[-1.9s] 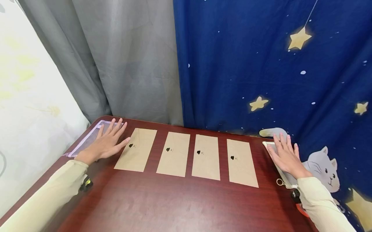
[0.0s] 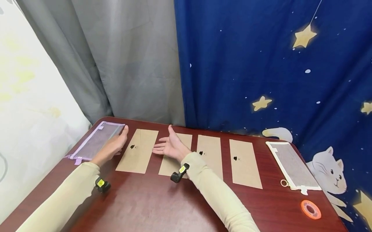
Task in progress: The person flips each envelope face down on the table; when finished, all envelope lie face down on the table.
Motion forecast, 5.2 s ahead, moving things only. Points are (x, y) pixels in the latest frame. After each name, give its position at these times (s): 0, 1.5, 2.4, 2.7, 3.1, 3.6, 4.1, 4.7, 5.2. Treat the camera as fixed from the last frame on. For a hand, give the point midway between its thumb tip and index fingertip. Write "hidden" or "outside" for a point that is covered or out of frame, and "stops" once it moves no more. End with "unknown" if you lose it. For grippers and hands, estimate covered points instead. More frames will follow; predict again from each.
brown paper envelope: (138, 151) (144, 143) (147, 127) (143, 125) (147, 123) (147, 123) (146, 129) (145, 137) (143, 146)
left hand: (122, 134) (129, 137) (133, 125) (135, 125) (136, 132) (140, 139) (136, 136) (130, 139) (127, 147)
right hand: (161, 133) (156, 140) (132, 137) (135, 138) (140, 133) (140, 134) (147, 127) (153, 139) (153, 148)

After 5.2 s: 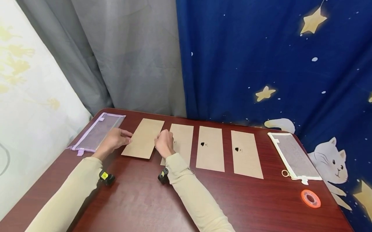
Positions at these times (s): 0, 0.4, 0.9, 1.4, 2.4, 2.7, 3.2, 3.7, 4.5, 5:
brown paper envelope: (178, 146) (178, 146) (178, 146) (178, 146) (178, 143) (180, 139) (181, 133) (180, 131) (180, 127) (175, 121)
left hand: (128, 139) (126, 141) (127, 139) (154, 132) (160, 131) (163, 133) (167, 128) (165, 125) (168, 121) unknown
right hand: (154, 141) (154, 141) (150, 141) (190, 133) (190, 135) (189, 134) (191, 130) (170, 133) (164, 134) (164, 131)

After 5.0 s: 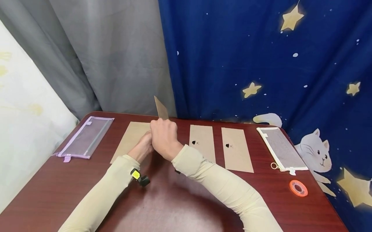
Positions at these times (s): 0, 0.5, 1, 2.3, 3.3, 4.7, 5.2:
brown paper envelope: (164, 120) (162, 116) (168, 122) (166, 144) stops
right hand: (154, 131) (159, 123) (171, 118) (175, 144) (196, 134) (213, 139) (213, 140)

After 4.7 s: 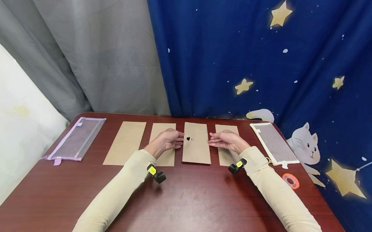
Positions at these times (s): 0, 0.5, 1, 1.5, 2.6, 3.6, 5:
brown paper envelope: (196, 142) (197, 139) (199, 136) (198, 135) (191, 123) (194, 120) (196, 143)
left hand: (180, 135) (180, 135) (182, 133) (182, 133) (182, 122) (178, 126) (179, 145)
right hand: (207, 136) (207, 137) (208, 135) (208, 134) (186, 131) (200, 116) (205, 145)

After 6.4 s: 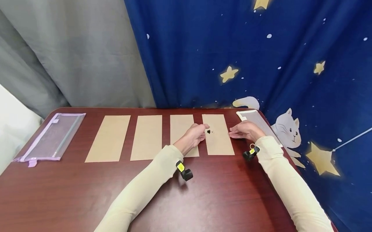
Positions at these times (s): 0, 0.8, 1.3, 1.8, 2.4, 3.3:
brown paper envelope: (217, 134) (220, 125) (215, 125) (211, 122) (210, 120) (216, 120)
left hand: (204, 128) (202, 123) (200, 122) (201, 118) (204, 127) (201, 124)
right hand: (228, 131) (230, 125) (223, 121) (204, 129) (213, 122) (227, 117)

